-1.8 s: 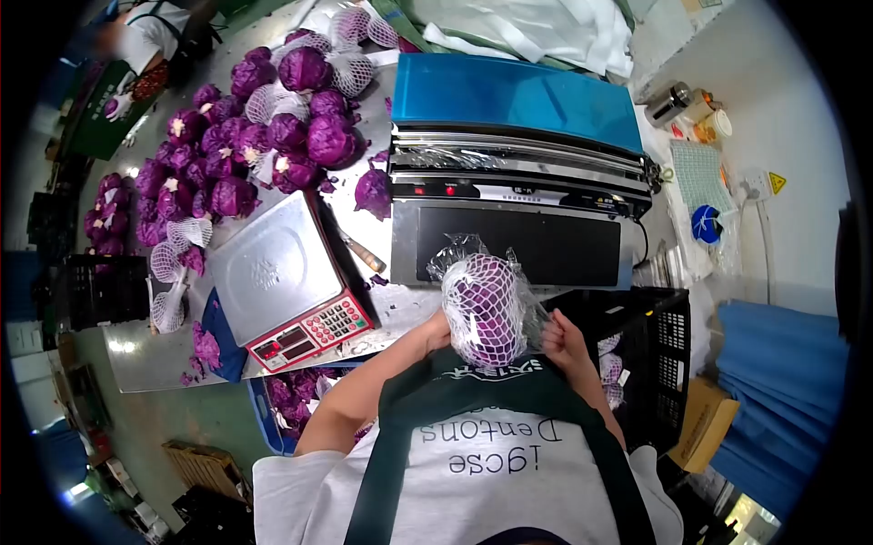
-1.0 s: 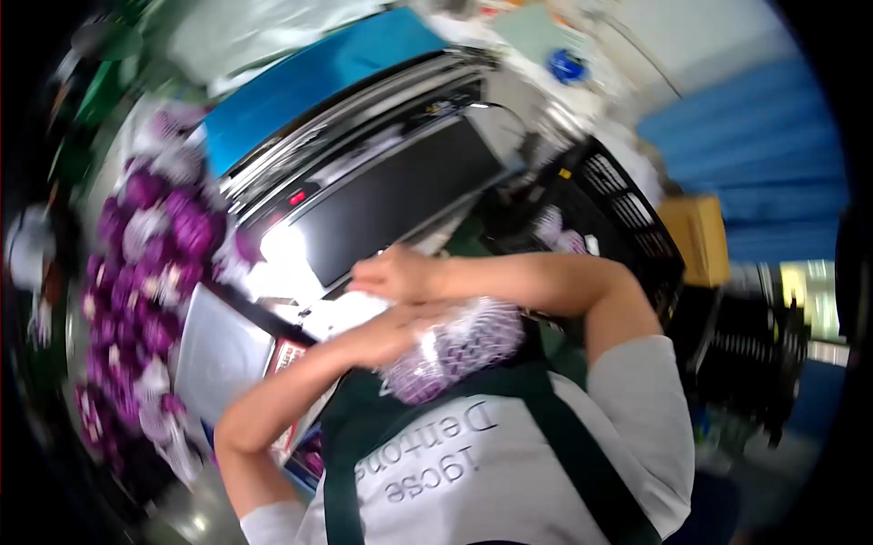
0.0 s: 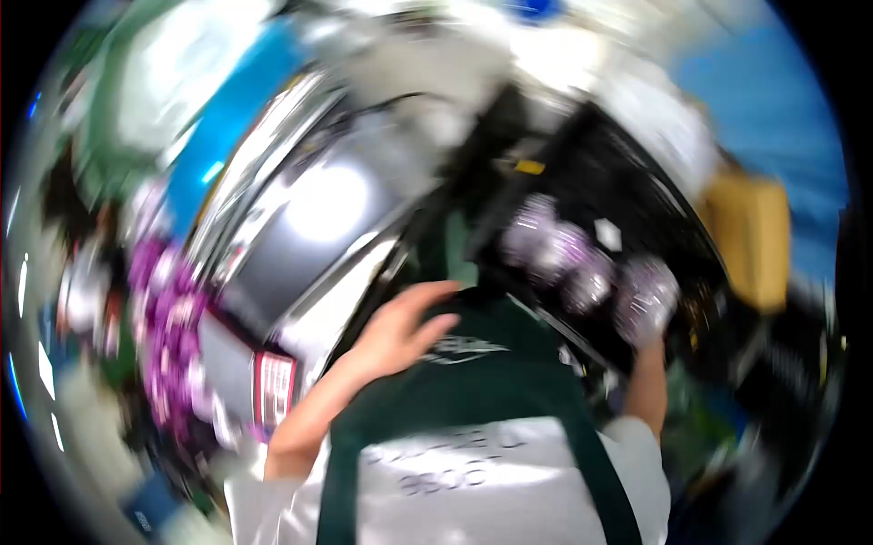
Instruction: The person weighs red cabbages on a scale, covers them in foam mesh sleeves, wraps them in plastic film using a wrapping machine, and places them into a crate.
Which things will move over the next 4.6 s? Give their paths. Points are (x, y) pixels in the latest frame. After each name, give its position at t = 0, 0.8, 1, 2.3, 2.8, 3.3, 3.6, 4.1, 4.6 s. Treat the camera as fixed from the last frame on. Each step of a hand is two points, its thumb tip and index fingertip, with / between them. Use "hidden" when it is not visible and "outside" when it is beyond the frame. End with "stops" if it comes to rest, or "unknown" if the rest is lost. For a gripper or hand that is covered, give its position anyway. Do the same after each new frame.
red cabbage: hidden (172, 334) (172, 334) (220, 399) stops
red cabbage: (192, 345) (192, 345) (192, 345) (218, 371) stops
white foam mesh sleeve: hidden hidden hidden hidden hidden hidden (102, 219) (235, 389) (244, 420)
left hand: (448, 322)/(452, 288) (233, 376)/(223, 362) (192, 377)/(183, 376) (219, 404)/(207, 417) (212, 405)/(206, 414) (202, 428)/(196, 435) (200, 425)/(196, 431) (220, 392)/(219, 381) (234, 418)/(229, 410)
right hand: (616, 288)/(623, 275) (554, 167)/(570, 153) (188, 287)/(181, 272) (226, 395)/(194, 375) (179, 348)/(160, 336) (171, 157)/(162, 145) (90, 216)/(86, 204) (210, 378)/(211, 371) (224, 405)/(220, 403)

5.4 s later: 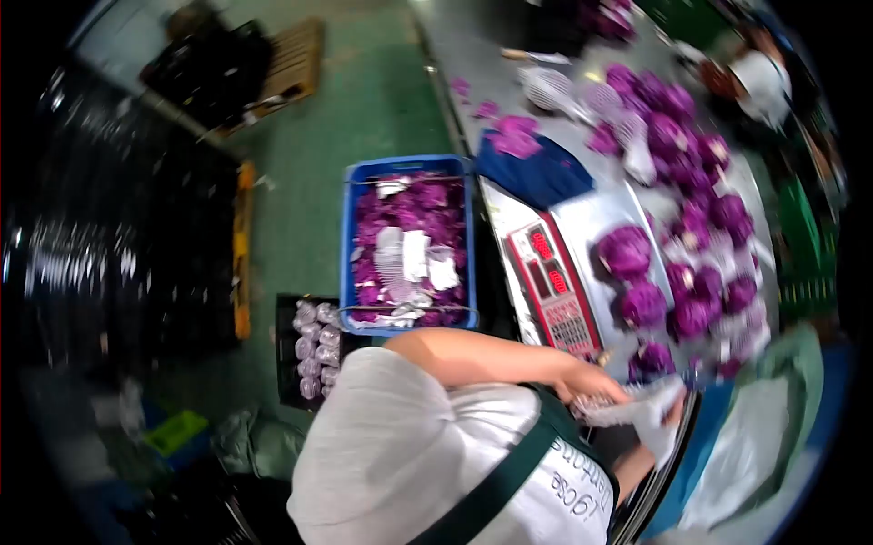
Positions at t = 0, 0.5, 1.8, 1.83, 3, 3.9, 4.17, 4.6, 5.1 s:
red cabbage: (623, 252) (623, 252) (637, 250) (634, 254) (563, 356) (635, 276) (630, 275) (643, 277) (635, 278)
red cabbage: (640, 302) (640, 302) (645, 297) (643, 298) (588, 399) (642, 312) (628, 313) (639, 317) (624, 321)
white foam mesh sleeve: (638, 410) (623, 339) (636, 269) (634, 272) (567, 377) (630, 292) (621, 288) (631, 295) (624, 301)
left hand: (624, 401)/(625, 418) (595, 289)/(619, 311) (650, 228)/(622, 209) (646, 229)/(618, 212) (570, 302)/(573, 331) (612, 243)/(611, 267) (621, 291)/(638, 238) (627, 295)/(639, 239) (643, 278)/(641, 250)
right hand: (673, 402)/(668, 386) (639, 356)/(629, 339) (675, 306)/(662, 310) (673, 307)/(658, 312) (625, 389)/(603, 372) (642, 339)/(633, 347) (637, 299)/(653, 290) (677, 316)/(676, 307) (644, 330)/(645, 329)

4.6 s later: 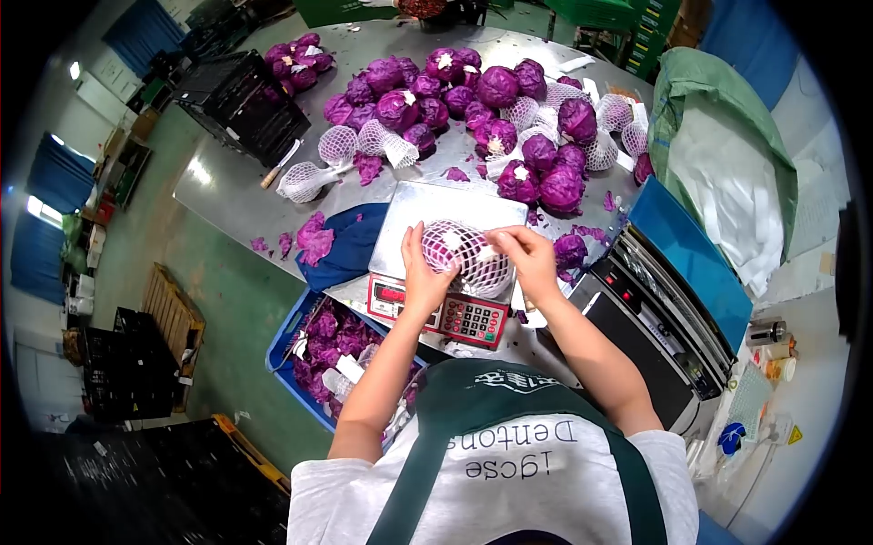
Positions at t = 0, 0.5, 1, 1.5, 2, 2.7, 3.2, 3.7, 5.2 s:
red cabbage: (445, 247) (453, 248) (705, 222) (713, 245) stops
red cabbage: (484, 267) (485, 278) (691, 260) (707, 274) stops
white foam mesh sleeve: (467, 258) (475, 264) (689, 244) (713, 266) (702, 260) stops
clear plastic wrapping film: hidden hidden hidden (687, 305) (692, 312) (704, 302) (715, 300) (713, 330) (682, 293)
left hand: (460, 264)/(420, 224) (454, 242)/(436, 223) (704, 204)/(708, 194) (722, 229)/(722, 223) (660, 279)/(669, 286) (664, 253)/(660, 256) (686, 245)/(680, 245) (663, 304)/(664, 299) (652, 250)/(649, 248)
right hand: (498, 237)/(494, 230) (498, 270)/(513, 259) (707, 270)/(704, 264) (725, 304)/(728, 301) (714, 347)/(711, 343) (741, 343)/(736, 341) (752, 340)/(747, 343) (734, 409)/(733, 409) (714, 321)/(714, 321)

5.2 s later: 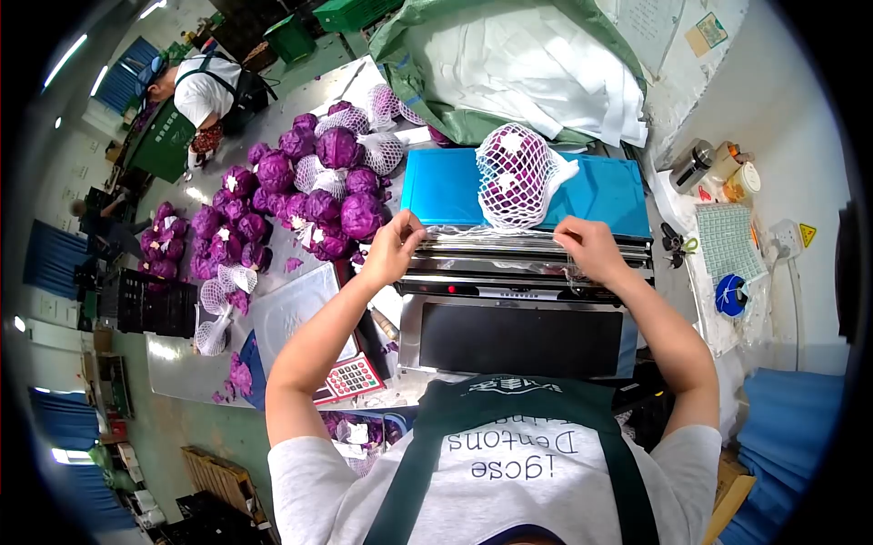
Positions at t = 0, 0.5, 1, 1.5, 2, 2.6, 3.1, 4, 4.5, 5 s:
clear plastic wrapping film: (491, 241) (494, 235) (525, 244) (520, 245) (491, 237) (487, 234) (480, 238) (482, 241) (491, 241) (518, 244)
left hand: (422, 230)/(417, 231) (442, 234)/(433, 221) (456, 241)/(450, 237) (456, 234)/(447, 237) (439, 233)/(440, 228) (409, 221)/(408, 212) (404, 235)/(392, 228) (401, 225)/(399, 218) (401, 220)/(396, 213) (401, 219)/(392, 213)
right hand: (559, 236)/(561, 236) (555, 220)/(555, 223) (599, 234)/(601, 232) (593, 243)/(601, 247) (541, 243)/(542, 240) (560, 237)/(556, 233) (562, 241)/(557, 237) (561, 246)/(557, 239) (546, 260)/(550, 254) (444, 245)/(442, 237)

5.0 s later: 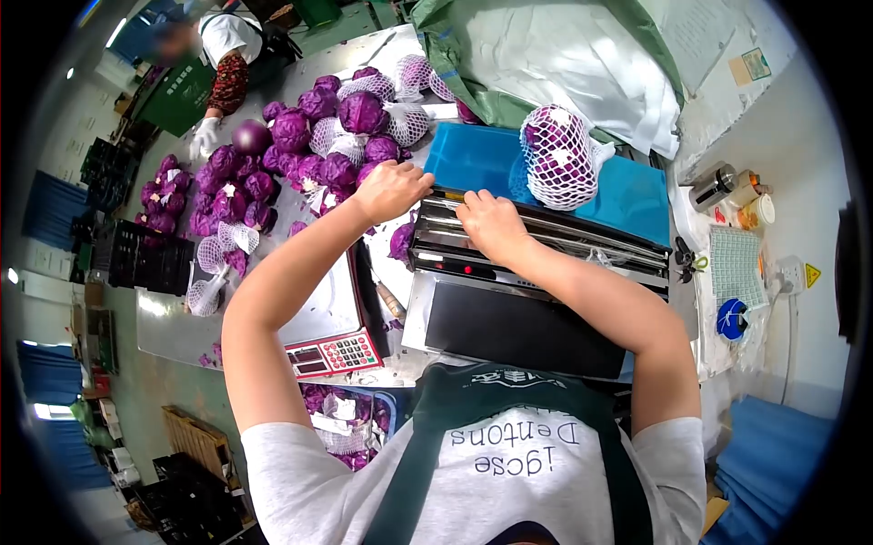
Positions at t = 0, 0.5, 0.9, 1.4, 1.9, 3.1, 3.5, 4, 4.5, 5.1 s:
clear plastic wrapping film: (546, 234) (498, 218) (496, 215) (506, 213) (478, 209) (507, 219) (513, 219) (502, 220) (521, 225) (530, 232)
left hand: (427, 192)/(419, 184) (427, 193)/(417, 186) (429, 193)/(419, 186) (428, 191)/(417, 185) (410, 195)/(411, 198) (413, 159)/(418, 175) (409, 155)/(416, 174) (404, 155)/(415, 177) (410, 173)/(419, 190) (466, 198)/(465, 213)
right hand: (470, 225)/(469, 217) (507, 221)/(517, 220) (507, 238)/(517, 218) (517, 215)/(528, 217) (515, 192)/(523, 204) (439, 244)/(435, 223) (442, 223)/(444, 216) (445, 251)/(448, 249) (450, 230)/(451, 221) (462, 252)/(460, 240)

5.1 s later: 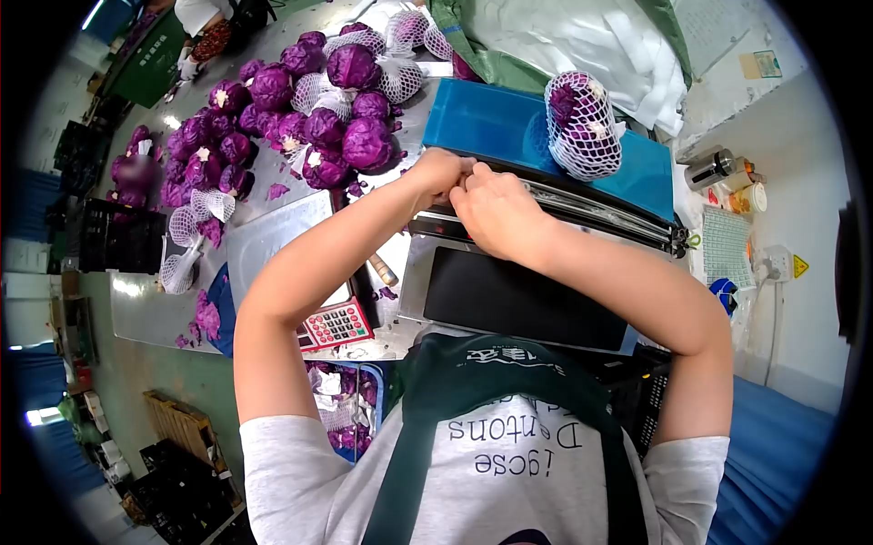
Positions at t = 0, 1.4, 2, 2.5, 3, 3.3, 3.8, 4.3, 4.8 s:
clear plastic wrapping film: (546, 195) (535, 188) (581, 208) (583, 209) (597, 252) (575, 222) (572, 222) (624, 258) (558, 297)
left hand: (475, 156)/(472, 172) (497, 140)/(497, 160) (522, 201)/(527, 188) (534, 185)/(534, 180) (507, 232)/(506, 228) (454, 131)/(449, 130) (504, 135)/(494, 106) (532, 217)/(519, 217) (503, 300)/(499, 297)
right hand: (474, 213)/(472, 200) (567, 214)/(574, 196) (633, 227)/(633, 217) (637, 220)/(639, 219) (675, 267)/(674, 270) (671, 261)/(676, 264) (683, 248)/(684, 251) (713, 285)/(708, 285) (597, 325)/(598, 329)

